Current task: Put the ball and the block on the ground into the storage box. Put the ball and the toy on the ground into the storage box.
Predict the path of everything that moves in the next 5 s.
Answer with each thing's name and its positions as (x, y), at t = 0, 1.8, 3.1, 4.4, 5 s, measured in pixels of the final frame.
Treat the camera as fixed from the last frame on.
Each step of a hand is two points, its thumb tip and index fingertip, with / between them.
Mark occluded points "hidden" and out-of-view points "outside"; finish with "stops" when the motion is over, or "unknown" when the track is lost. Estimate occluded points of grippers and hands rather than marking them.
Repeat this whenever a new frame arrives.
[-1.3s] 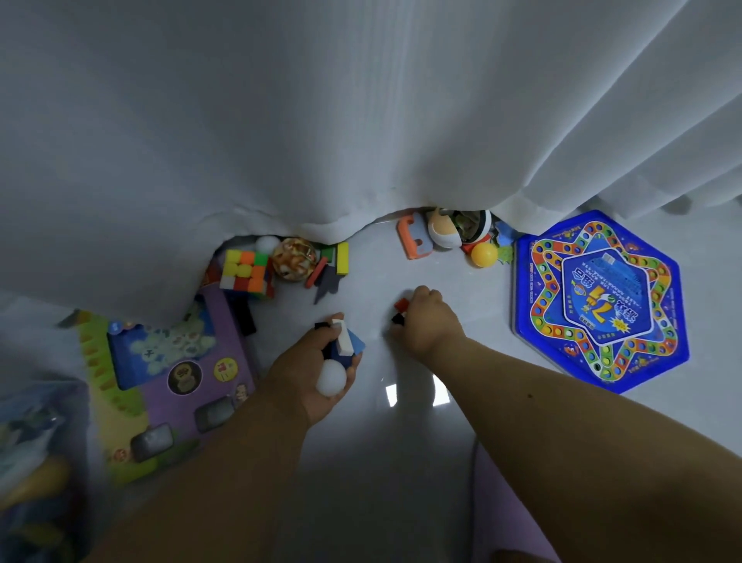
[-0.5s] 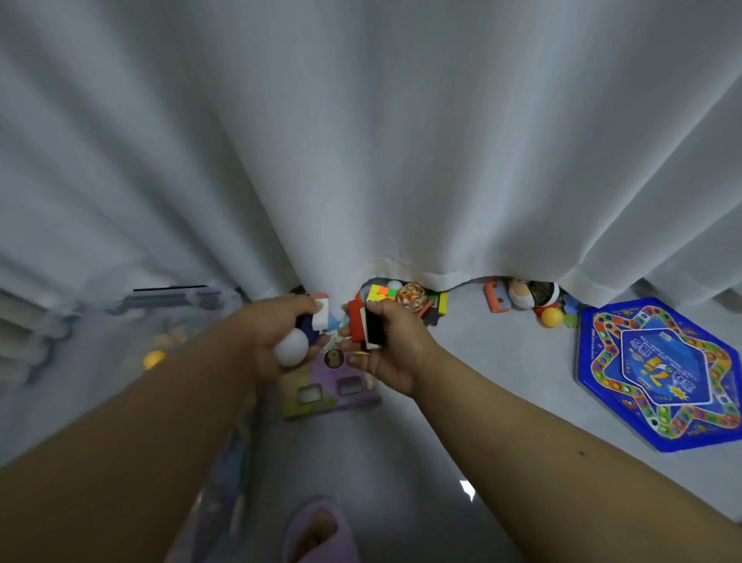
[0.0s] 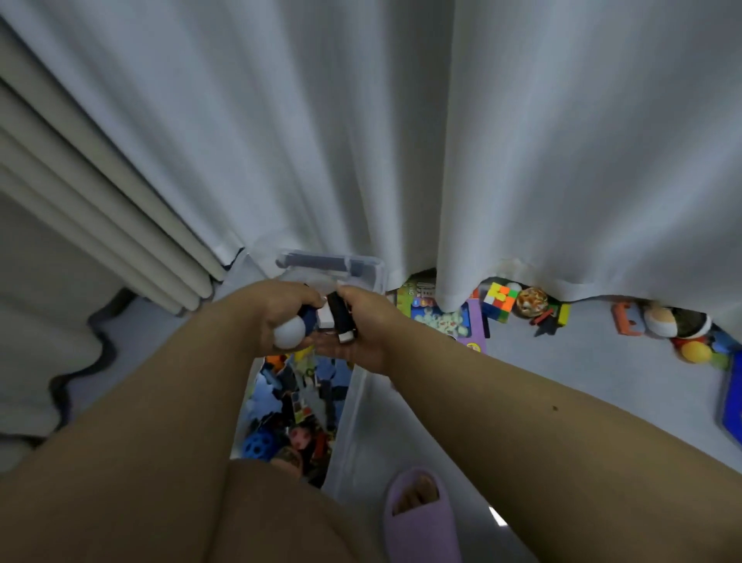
yellow ball: (696, 351) (696, 351) (570, 364) (544, 393) (550, 388)
round white toy figure: (675, 320) (675, 320) (664, 317) (593, 378) (597, 366)
left hand: (322, 302)/(320, 310) (604, 352)/(621, 357) (595, 345)/(608, 345) (598, 364)/(601, 366) (613, 341)/(599, 361)
right hand: (334, 291)/(315, 307) (711, 361)/(715, 361) (653, 312)/(700, 314) (597, 359)/(586, 355) (592, 365)/(586, 354)

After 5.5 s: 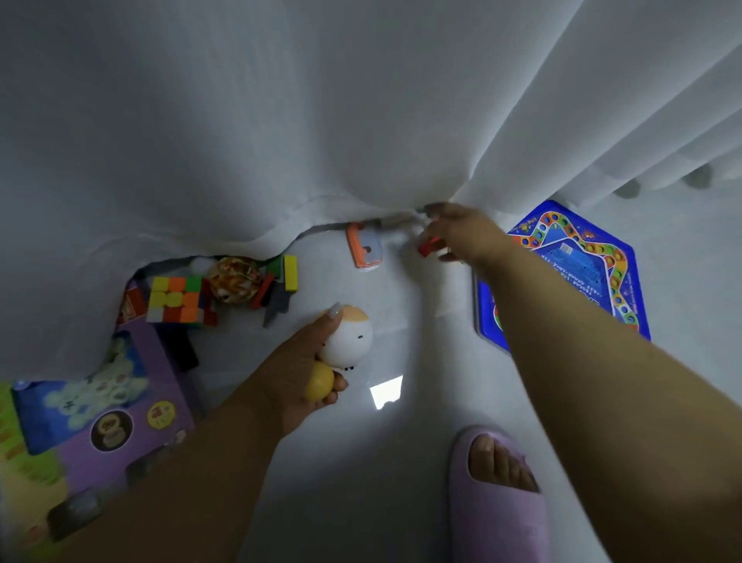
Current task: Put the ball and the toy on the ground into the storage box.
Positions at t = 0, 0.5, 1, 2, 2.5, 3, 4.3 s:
yellow ball: (318, 381) (325, 369) (320, 371) (303, 382) (294, 392) (289, 406) (266, 427)
round white toy figure: (345, 337) (345, 323) (335, 325) (310, 336) (301, 346) (296, 358) (267, 382)
red block with blue flat piece: (430, 246) (435, 243) (410, 279) (407, 292) (449, 276) (454, 318) (386, 365)
light green flat piece: (461, 251) (461, 251) (461, 251) (461, 251) (461, 251) (425, 308) (363, 317)
left hand: (338, 307)/(354, 326) (330, 296)/(360, 323) (318, 300)/(348, 322) (292, 313)/(329, 336) (284, 325)/(321, 343) (275, 338)/(314, 354) (242, 366)/(285, 376)
right hand: (422, 232)/(415, 214) (435, 246)/(438, 215) (411, 278)/(414, 253) (388, 306)/(392, 285) (445, 285)/(436, 266) (431, 296)/(442, 288) (348, 339)/(363, 337)

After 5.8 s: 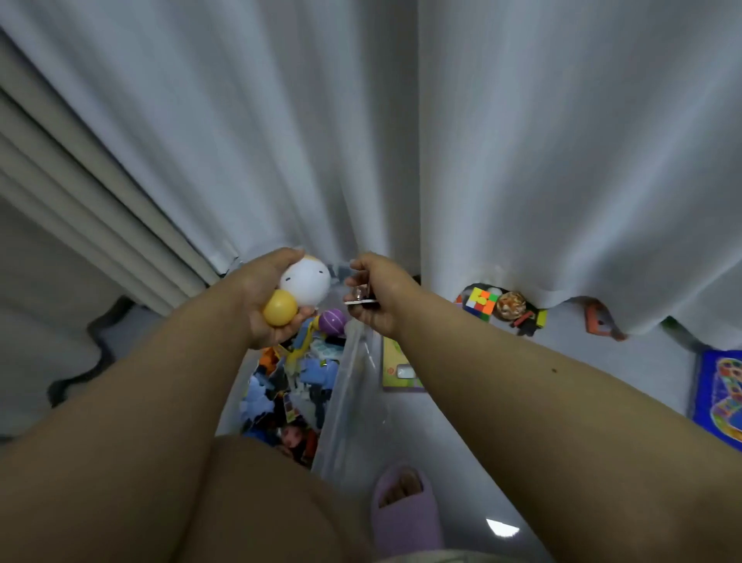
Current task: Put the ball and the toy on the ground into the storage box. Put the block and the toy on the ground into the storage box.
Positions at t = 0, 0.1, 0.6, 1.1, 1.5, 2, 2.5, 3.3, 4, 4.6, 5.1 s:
yellow ball: (279, 308) (263, 316) (344, 346) stops
round white toy figure: (305, 281) (277, 292) (279, 322) hidden hidden hidden hidden hidden hidden hidden hidden
red block with blue flat piece: (362, 296) (330, 296) hidden hidden hidden hidden hidden hidden hidden hidden hidden
green block: hidden hidden hidden hidden (675, 317) (675, 317) hidden hidden (636, 345) hidden hidden
white sheer curtain: (556, 145) (556, 145) (556, 145) (556, 145) (556, 145) (556, 145) (683, 212) (650, 223) (574, 239) stops
left hand: (307, 250)/(312, 282) (280, 262)/(284, 292) (256, 274)/(266, 306) (390, 261)/(385, 282) (482, 274)/(471, 288) (560, 306)/(551, 311) (622, 308)/(619, 280) (606, 296)/(607, 282) (587, 347)/(585, 333) (529, 377)/(528, 376) (521, 366)/(532, 367)
right hand: (350, 267)/(345, 277) (322, 264)/(315, 281) (325, 260)/(310, 297) (434, 272)/(421, 299) (554, 302)/(545, 320) (649, 337)/(643, 346) (651, 316)/(639, 298) (617, 337)/(623, 313) (633, 347)/(639, 339) (515, 456)/(512, 417) (546, 389)/(549, 390)

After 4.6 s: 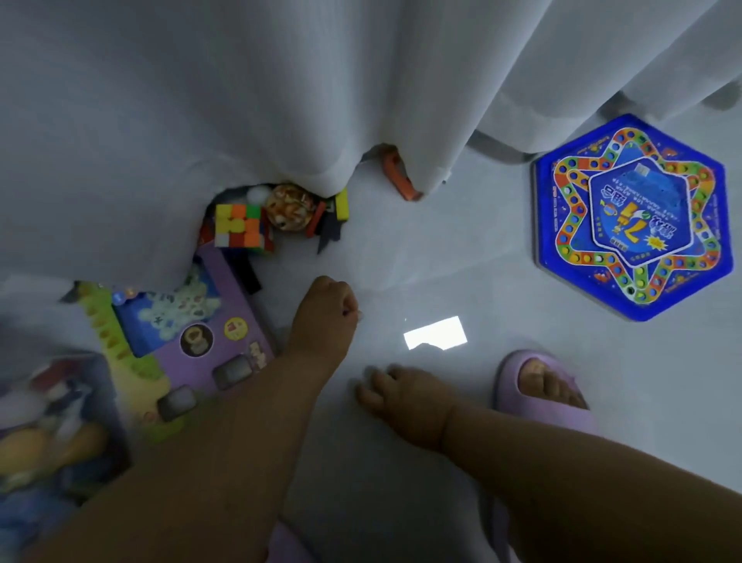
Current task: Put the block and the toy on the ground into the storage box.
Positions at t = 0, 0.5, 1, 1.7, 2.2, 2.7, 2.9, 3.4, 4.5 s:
orange and grey toy: (399, 174) (399, 174) (399, 174) (391, 173) (336, 234) (295, 267) (285, 269) (292, 271) (287, 288)
green block: hidden hidden (358, 297) (344, 286) (332, 276) (307, 301) (297, 300) (304, 306) hidden
white block: hidden hidden hidden hidden (335, 267) (306, 284) (294, 291) (265, 308) (261, 318)
yellow block: (342, 205) (342, 205) (342, 205) (342, 205) (342, 205) (338, 202) (334, 220) (321, 268) (314, 291)
red block: (315, 218) (315, 218) (315, 218) (315, 218) (315, 218) (315, 218) (315, 218) (315, 218) (333, 239)
dark grey flat piece: (328, 230) (328, 230) (328, 230) (328, 230) (328, 230) (328, 230) (328, 230) (328, 230) (329, 252)
left hand: (354, 307)/(349, 311) (335, 301)/(348, 299) (359, 263)/(376, 265) (336, 255)/(357, 260) (310, 226)/(346, 226) (314, 259)/(300, 253) (305, 249)/(282, 258) (315, 256)/(311, 249) (311, 271)/(298, 268)
right hand: (371, 415)/(352, 367) (376, 321)/(383, 310) (375, 232)/(364, 215) (397, 177)/(417, 147) (337, 262)/(339, 241) (338, 214)/(325, 180) (339, 208)/(338, 191) (310, 249)/(311, 248) (322, 244)/(335, 262)

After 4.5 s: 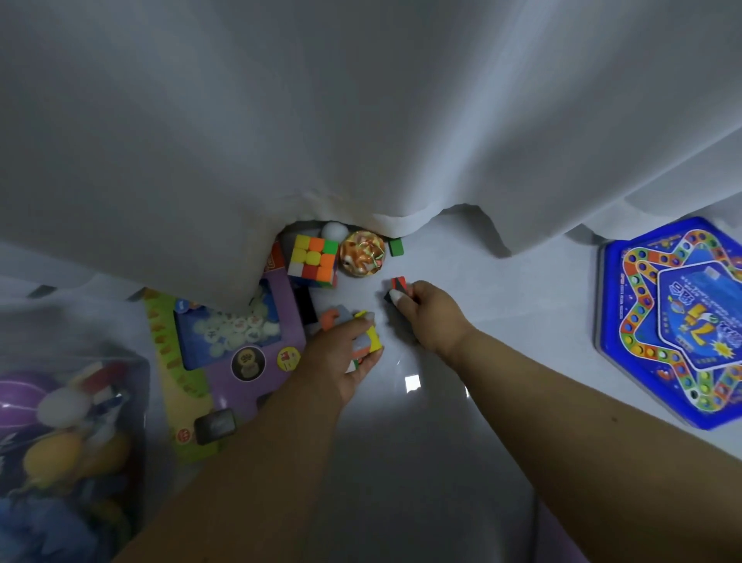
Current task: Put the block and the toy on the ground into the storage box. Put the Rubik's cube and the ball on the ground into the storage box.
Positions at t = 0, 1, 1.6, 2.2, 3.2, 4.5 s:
orange and grey toy: (344, 326) (335, 321) (333, 319) (336, 326) (311, 347) outside
green block: hidden (352, 365) (351, 363) (352, 366) (324, 404) hidden
yellow block: (371, 334) hidden hidden (358, 352) (324, 352) hidden
red block: (401, 287) (351, 306) (350, 304) (352, 306) (327, 338) hidden
dark grey flat piece: (394, 298) (370, 328) (368, 325) (371, 328) (347, 365) hidden
green block: (395, 246) (395, 246) (401, 247) (408, 249) (394, 307) hidden
orange patterned ball: (362, 253) (362, 253) (362, 253) (362, 253) (385, 326) hidden
left hand: (375, 314)/(360, 308) (367, 318)/(358, 306) (364, 316)/(353, 305) (369, 320)/(358, 308) (345, 350)/(318, 334) unknown
right hand: (390, 290)/(398, 309) (402, 297)/(407, 281) (420, 254)/(418, 245) (400, 254)/(400, 250) (389, 320)/(403, 299) unknown

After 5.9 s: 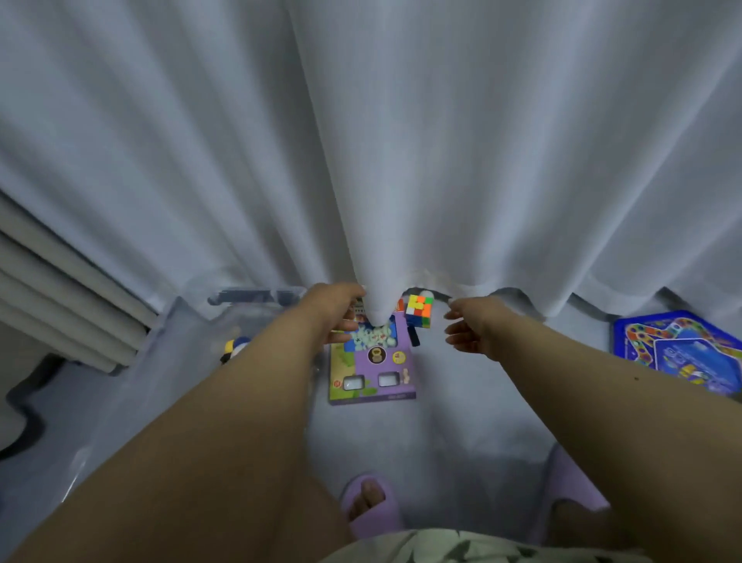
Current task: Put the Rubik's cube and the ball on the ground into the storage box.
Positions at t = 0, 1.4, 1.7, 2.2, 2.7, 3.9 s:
Rubik's cube: (419, 309) (434, 310) (470, 334) (487, 341) (479, 363) (477, 351)
white ball: (427, 295) (427, 295) (427, 295) (437, 294) (476, 332) (480, 318)
black block: (414, 337) (414, 337) (414, 337) hidden hidden (442, 318)
left hand: (364, 290)/(359, 305) (443, 314)/(427, 308) (480, 347)/(462, 317) (438, 312)/(447, 294) (482, 325)/(476, 331) (442, 317)/(440, 321)
right hand: (450, 304)/(446, 322) (472, 324)/(469, 335) (471, 315)/(474, 320) (493, 337)/(484, 330) (463, 335)/(469, 320) (465, 316)/(472, 314)

